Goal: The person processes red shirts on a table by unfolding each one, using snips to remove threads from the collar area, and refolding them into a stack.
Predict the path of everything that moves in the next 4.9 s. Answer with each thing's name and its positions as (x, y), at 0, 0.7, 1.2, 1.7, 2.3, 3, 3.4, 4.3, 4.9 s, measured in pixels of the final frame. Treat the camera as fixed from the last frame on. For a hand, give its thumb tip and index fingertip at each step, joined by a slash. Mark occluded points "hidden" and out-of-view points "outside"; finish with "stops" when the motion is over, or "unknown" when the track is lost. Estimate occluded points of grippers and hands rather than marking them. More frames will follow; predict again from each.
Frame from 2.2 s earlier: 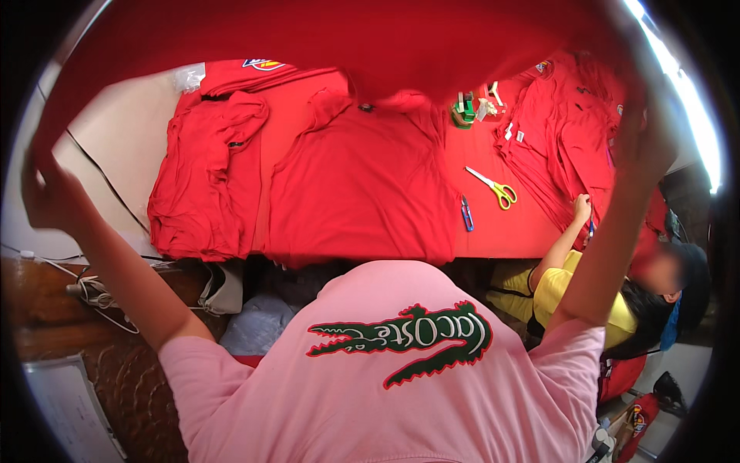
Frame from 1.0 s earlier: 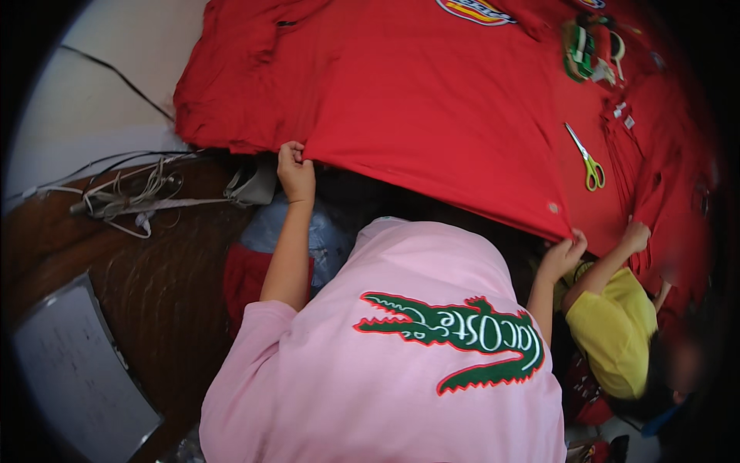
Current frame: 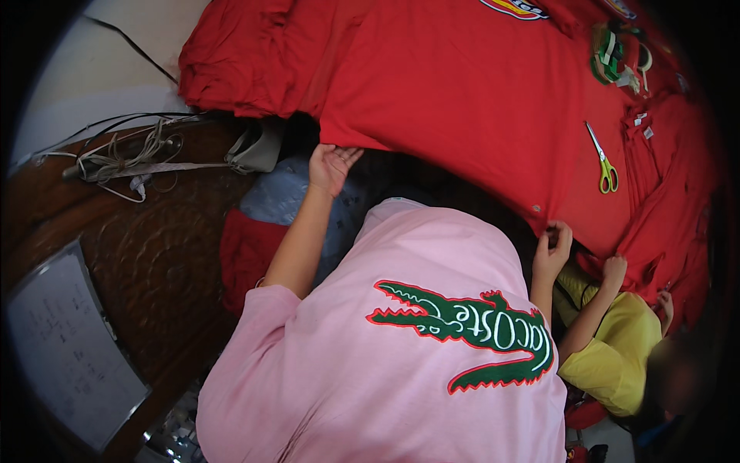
red sleeveless Dickies shirt: (451, 93) (454, 88) (446, 82) (472, 70) (434, 114) (448, 107) (460, 71) (458, 37) (461, 21)
blue thread snips: (569, 174) (569, 174) (569, 174) (569, 174) (569, 174) (566, 173) (574, 168) (603, 33) hidden
left hand: (331, 138)/(339, 134) (365, 151)/(369, 144) (349, 151)/(345, 150) (350, 74)/(338, 74) (281, 168)/(279, 173) outside outside outside outside
right hand: (546, 229)/(549, 223) (400, 154)/(395, 142) (570, 186)/(559, 189) (564, 175)/(566, 185) (513, 240)/(515, 246) (557, 180)/(570, 177) (570, 178)/(573, 179) (602, 47)/(603, 48) (610, 22)/(613, 11)

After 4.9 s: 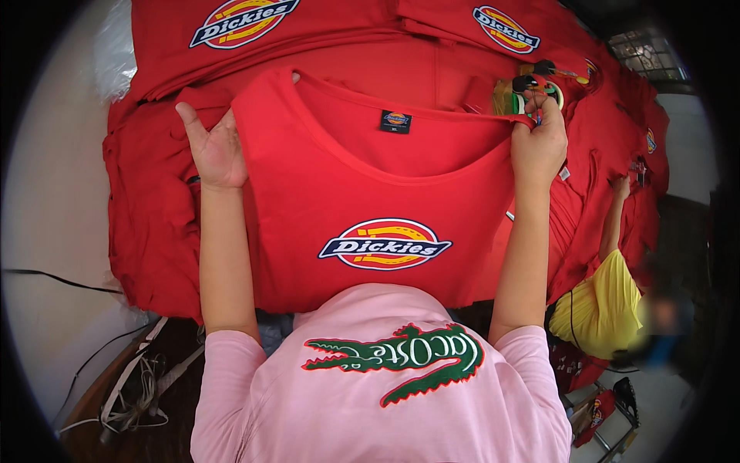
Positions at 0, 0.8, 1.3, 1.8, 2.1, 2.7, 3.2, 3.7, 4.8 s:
red sleeveless Dickies shirt: (376, 237) (377, 239) (392, 244) (372, 273) (356, 295) (369, 282) (364, 289) (372, 281) (362, 272)
blue thread snips: (536, 113) (489, 186) (439, 265) (475, 290) (461, 270) (437, 250) (434, 249) (510, 237) (535, 214)
left hand: (181, 107)/(270, 82) (410, 120)/(406, 121) (380, 168)/(399, 161) (322, 265)/(332, 236) (365, 279)/(375, 246) (359, 244)/(376, 234) (372, 249)/(375, 251) (335, 235)/(345, 248) (297, 158)/(298, 138)
right hand: (525, 116)/(530, 100) (473, 178)/(475, 176) (423, 283)/(435, 269) (470, 295)/(471, 283) (445, 267)/(443, 259) (420, 241)/(420, 244) (396, 253)/(397, 240) (475, 219)/(476, 210) (508, 207)/(518, 198)

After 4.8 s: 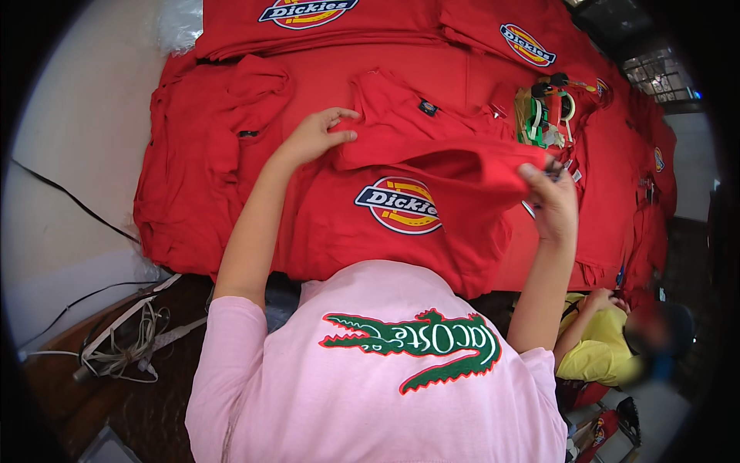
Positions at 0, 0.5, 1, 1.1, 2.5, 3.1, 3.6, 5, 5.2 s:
red sleeveless Dickies shirt: (399, 226) (407, 212) (387, 220) (382, 221) (399, 237) (394, 228) (396, 231) (416, 347) (417, 338)
blue thread snips: (552, 172) (547, 135) (408, 118) (413, 108) (511, 204) (527, 183) (507, 244) (537, 337) (560, 337)
left hand: (349, 124)/(350, 110) (337, 55)/(323, 35) (308, 174)/(310, 167) (323, 196)/(318, 183) (294, 204)/(318, 205) (285, 218)/(283, 215) (289, 228)/(282, 228) (306, 339)/(302, 336) (318, 341)/(310, 336)
right hand: (529, 167)/(537, 162) (535, 117)/(537, 118) (404, 119)/(407, 113) (413, 105)/(417, 100) (515, 179)/(514, 187) (519, 178)/(510, 174) (493, 246)/(503, 247) (526, 341)/(535, 327) (557, 329)/(570, 310)

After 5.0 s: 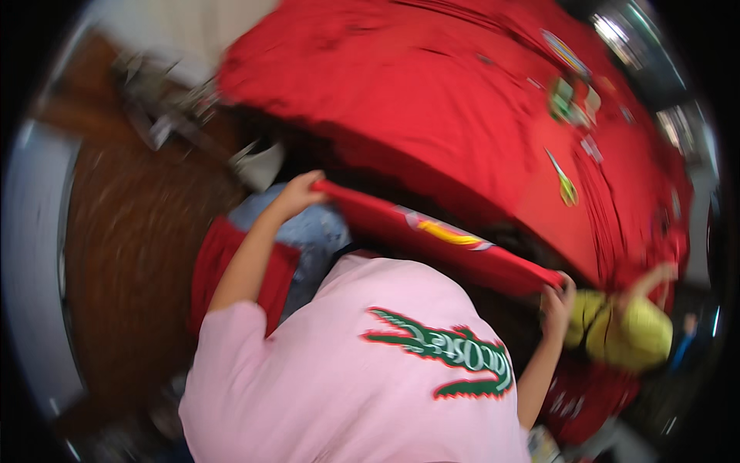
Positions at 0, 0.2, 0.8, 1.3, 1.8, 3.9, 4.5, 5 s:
red sleeveless Dickies shirt: (439, 241) (449, 215) (282, 246) (202, 302) (254, 290) hidden hidden hidden
red sleeveless Dickies shirt: (428, 127) (428, 127) (428, 127) (428, 127) (428, 127) (435, 184) (434, 179) (434, 195)
blue thread snips: (560, 287) (588, 278) hidden hidden hidden (550, 98) (572, 94) (550, 117)
left hand: (325, 198)/(323, 192) (342, 192)/(336, 185) (167, 281)/(158, 276) (188, 383)/(185, 378) (253, 359)/(245, 361) (485, 58)/(486, 56) (475, 42)/(473, 39) (462, 76)/(461, 78)
right hand: (548, 288)/(559, 276) (587, 262)/(598, 247) (449, 50)/(438, 33) (249, 200)/(245, 207) (417, 225)/(414, 224) (543, 98)/(549, 96) (565, 88)/(562, 89) (541, 109)/(547, 107)

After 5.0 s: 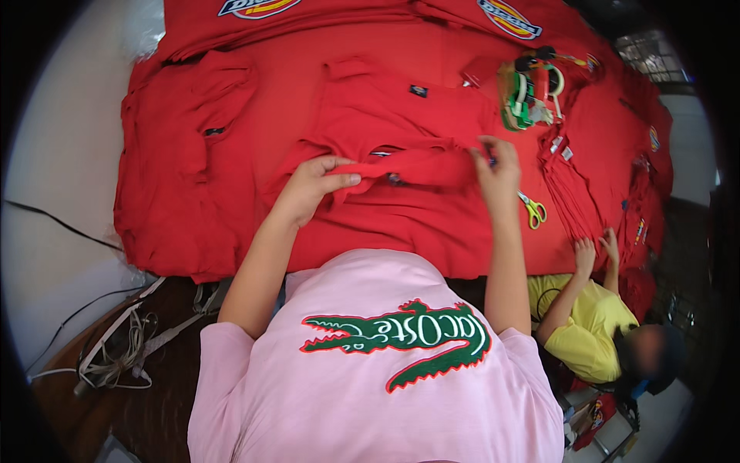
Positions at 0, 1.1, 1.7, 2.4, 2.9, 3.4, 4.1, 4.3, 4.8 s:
red sleeveless Dickies shirt: (387, 214) (388, 179) (392, 186) (387, 187) (361, 194) (373, 234) (386, 254) (387, 249) (383, 245)
blue thread snips: (490, 159) hidden hidden (506, 34) (431, 93) (446, 189) (478, 193) (442, 206) (415, 213)
small flat dark red case: (476, 72) (484, 46) (472, 39) stops
left hand: (358, 178)/(359, 166) (335, 168)/(338, 163) (331, 172)/(331, 166) (329, 176)/(330, 167) (340, 178)/(344, 170) (364, 208)/(372, 197) (379, 218)/(390, 207) (376, 210)/(388, 200) (378, 209)/(390, 197)
right hand: (477, 150)/(485, 141) (480, 54)/(501, 49) (469, 88)/(478, 89) (497, 31)/(501, 28) (430, 98)/(430, 83) (423, 172)/(424, 170) (459, 182)/(454, 182) (432, 208)/(433, 202) (400, 213)/(404, 205)

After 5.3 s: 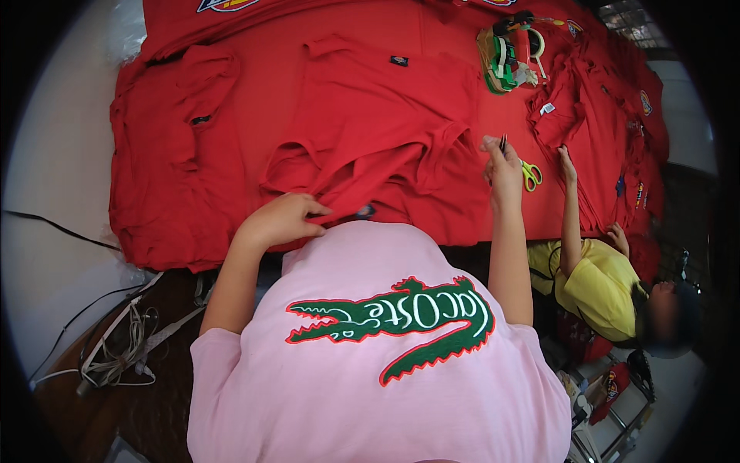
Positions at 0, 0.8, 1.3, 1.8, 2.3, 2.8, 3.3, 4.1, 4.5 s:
red sleeveless Dickies shirt: (370, 191) (370, 181) (366, 186) (378, 186) (382, 192) (371, 191) (333, 198) (409, 163) (378, 176)
blue thread snips: (502, 147) (537, 163) (518, 163) (480, 165) (419, 190) (417, 189) (396, 190) (531, 116) (490, 100)
left hand: (325, 230)/(326, 214) (237, 148)/(236, 138) (239, 151)/(226, 136) (390, 135)/(383, 122) (389, 171)/(385, 156) (351, 123)/(359, 129) (258, 244)/(246, 240) (351, 186)/(331, 184) (302, 173)/(309, 182)
right hand: (490, 139)/(487, 140) (527, 146)/(530, 140) (500, 151)/(502, 132) (463, 158)/(470, 147) (415, 192)/(411, 182) (413, 190)/(410, 181) (383, 191)/(382, 185) (531, 85)/(523, 81) (474, 97)/(479, 91)

